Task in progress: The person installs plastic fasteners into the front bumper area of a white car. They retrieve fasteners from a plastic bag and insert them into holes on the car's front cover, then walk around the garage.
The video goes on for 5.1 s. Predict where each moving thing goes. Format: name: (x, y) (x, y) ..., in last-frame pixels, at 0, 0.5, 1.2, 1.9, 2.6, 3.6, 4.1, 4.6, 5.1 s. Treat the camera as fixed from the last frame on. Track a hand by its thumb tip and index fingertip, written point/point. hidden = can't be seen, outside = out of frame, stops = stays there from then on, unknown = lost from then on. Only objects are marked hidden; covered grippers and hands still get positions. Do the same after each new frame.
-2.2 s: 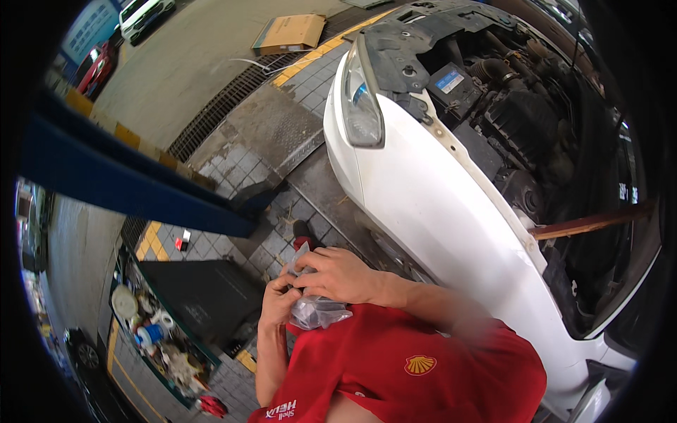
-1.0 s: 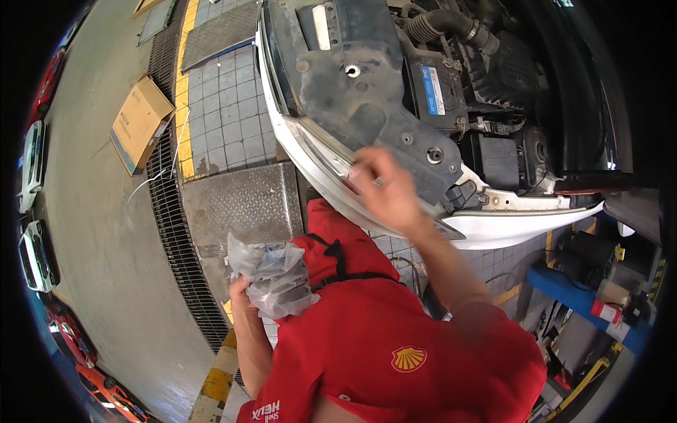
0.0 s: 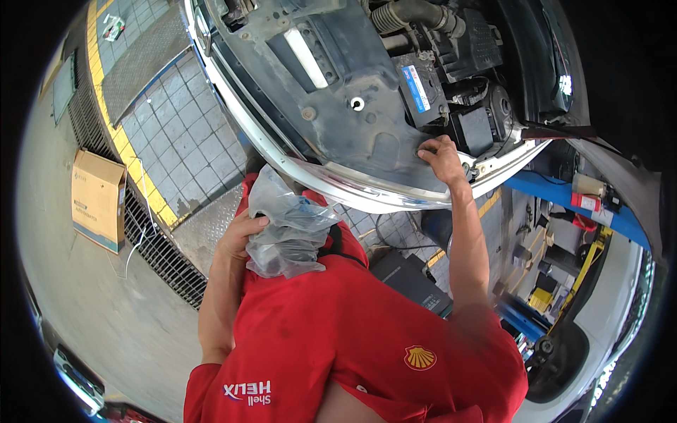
clear plastic bag of black fasteners: (288, 226) (290, 195) (317, 171) (317, 179) (311, 182) (311, 183) (314, 191) (307, 189) (298, 189)
small black plastic fastener: (420, 149) (441, 131) hidden hidden hidden hidden hidden hidden hidden
small black plastic fastener: hidden hidden hidden hidden hidden (336, 183) (432, 158) (413, 150) hidden
left hand: (263, 220)/(278, 203) (273, 171)/(293, 173) (307, 138)/(329, 149) (306, 140)/(331, 156) (303, 147)/(320, 163) (305, 149)/(320, 164) (299, 155)/(315, 170) (286, 153)/(305, 167) (274, 152)/(292, 166)
right hand: (420, 153)/(422, 150) (442, 139)/(442, 130) (349, 176)/(347, 159) (335, 180)/(335, 161) (327, 181)/(329, 170) (339, 188)/(350, 183) (435, 162)/(431, 158) (416, 151)/(414, 151) (407, 152)/(418, 154)

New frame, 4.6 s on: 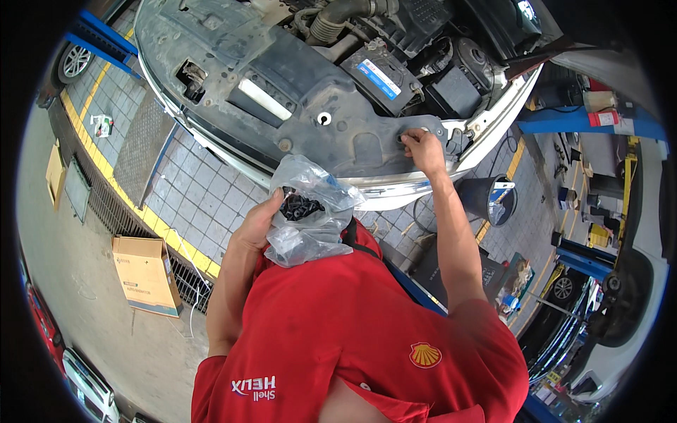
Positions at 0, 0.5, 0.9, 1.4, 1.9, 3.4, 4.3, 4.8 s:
clear plastic bag of black fasteners: (308, 211) (303, 213) (288, 205) (303, 206) (298, 211) (293, 210) (317, 206) (322, 206)
left hand: (277, 188)/(301, 192) (270, 189)/(293, 195) (258, 177)/(282, 176) (269, 177)/(294, 178) (261, 185)/(286, 183) (266, 178)/(292, 181) (284, 177)/(306, 178) (287, 179)/(311, 179)
right hand: (404, 137)/(404, 138) (398, 141)/(410, 138) (389, 140)/(398, 135) (395, 109)/(403, 102) (392, 120)/(398, 118) (318, 208)/(322, 205) (441, 131)/(438, 129) (433, 133)/(434, 130)

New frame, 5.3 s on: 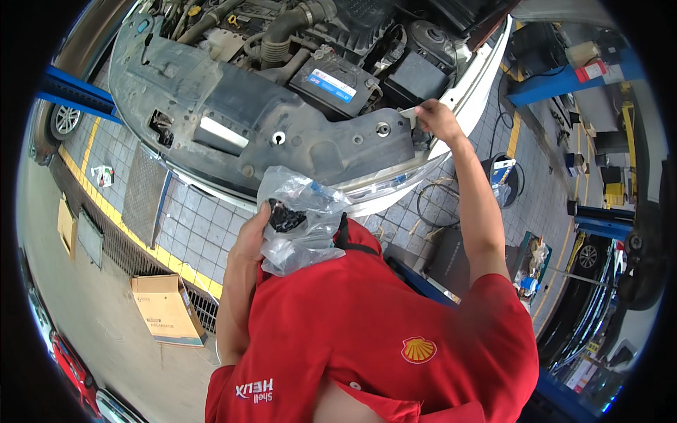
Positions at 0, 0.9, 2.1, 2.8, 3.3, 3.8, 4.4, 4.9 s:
clear plastic bag of black fasteners: (299, 220) (290, 227) (293, 219) (294, 217) (290, 213) (288, 211) (298, 206) (294, 211)
right hand: (411, 108)/(416, 110) (299, 218)/(293, 205) (406, 110)/(405, 110) (408, 122)/(407, 121) (410, 121)/(410, 121) (405, 128)/(415, 127) (408, 128)/(421, 125) (393, 113)/(398, 109)

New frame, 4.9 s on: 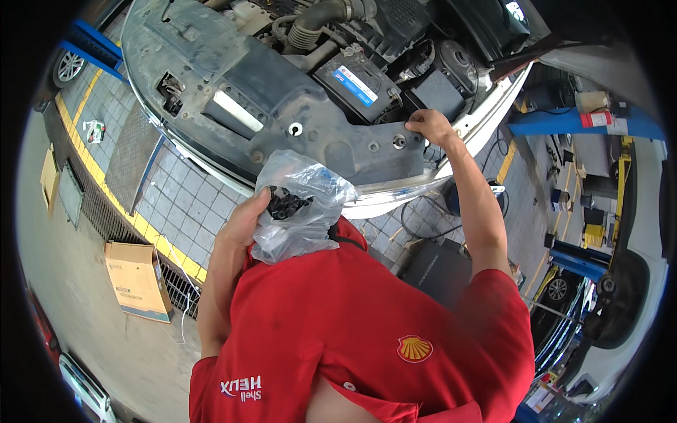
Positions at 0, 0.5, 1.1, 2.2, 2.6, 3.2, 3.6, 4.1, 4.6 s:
clear plastic bag of black fasteners: (299, 206) (296, 222) (230, 261) (160, 207) (172, 152) (173, 136) (157, 114) (158, 112) (154, 109)
small black plastic fastener: hidden hidden hidden (177, 142) (225, 98) (229, 108) (231, 99) hidden hidden
left hand: (264, 186)/(289, 187) (260, 208)/(286, 206) (201, 251)/(228, 239) (131, 198)/(154, 189) (150, 131)/(176, 138) (170, 110)/(186, 128) (164, 87)/(178, 104) (175, 85)/(177, 103) (166, 88)/(172, 105)
right hand: (407, 126)/(412, 122) (393, 108)/(393, 97) (228, 258)/(215, 253) (179, 144)/(179, 138) (227, 97)/(232, 97) (229, 108)/(234, 111) (224, 98)/(237, 103) (151, 95)/(158, 90) (150, 106)/(157, 95)

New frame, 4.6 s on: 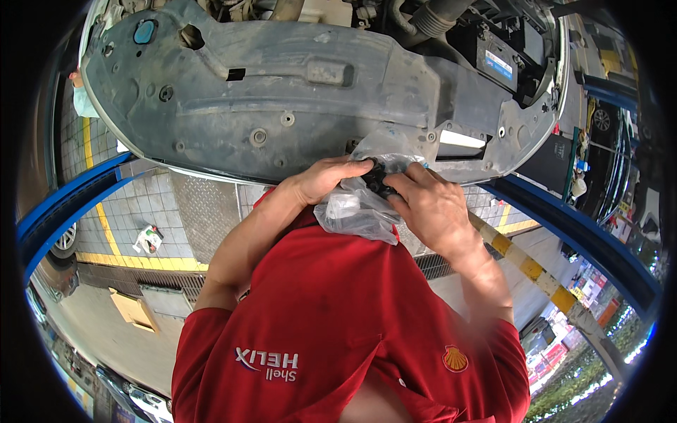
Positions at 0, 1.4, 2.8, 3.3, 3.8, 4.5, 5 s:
clear plastic bag of black fasteners: (368, 190) (347, 193) (361, 193) stops
left hand: (366, 161)/(380, 170) (338, 169)/(362, 172) (349, 180)/(363, 169) (352, 182)/(367, 171) (350, 182)/(366, 168) (355, 190)/(373, 183) (357, 194)/(374, 183)
right hand: (397, 199)/(393, 181) (308, 118)/(302, 108) (397, 195)/(397, 190) (398, 192)/(395, 184) (404, 192)/(404, 190) (402, 199)/(398, 187) (400, 197)/(400, 186)

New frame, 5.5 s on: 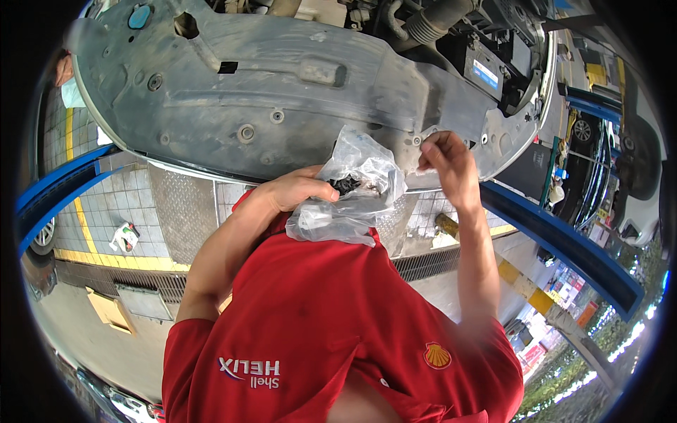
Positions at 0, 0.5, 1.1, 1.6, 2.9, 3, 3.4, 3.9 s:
clear plastic bag of black fasteners: (347, 190) (345, 189) (346, 192) (332, 196) (319, 204) (311, 211) (256, 220) (170, 246)
small black plastic fastener: hidden hidden hidden hidden (393, 135) (405, 108) (319, 126) (319, 108)
left hand: (335, 197)/(352, 180) (333, 195)/(352, 180) (333, 193)/(348, 182) (323, 201)/(346, 183) (309, 222)/(316, 196) (300, 227)/(305, 198) (239, 236)/(250, 200) (154, 262)/(174, 224)
right hand: (425, 145)/(424, 145) (422, 141)/(422, 139) (418, 142)/(424, 148) (370, 202)/(362, 186) (401, 146)/(395, 140) (410, 112)/(404, 108) (322, 131)/(326, 124) (320, 109)/(330, 105)

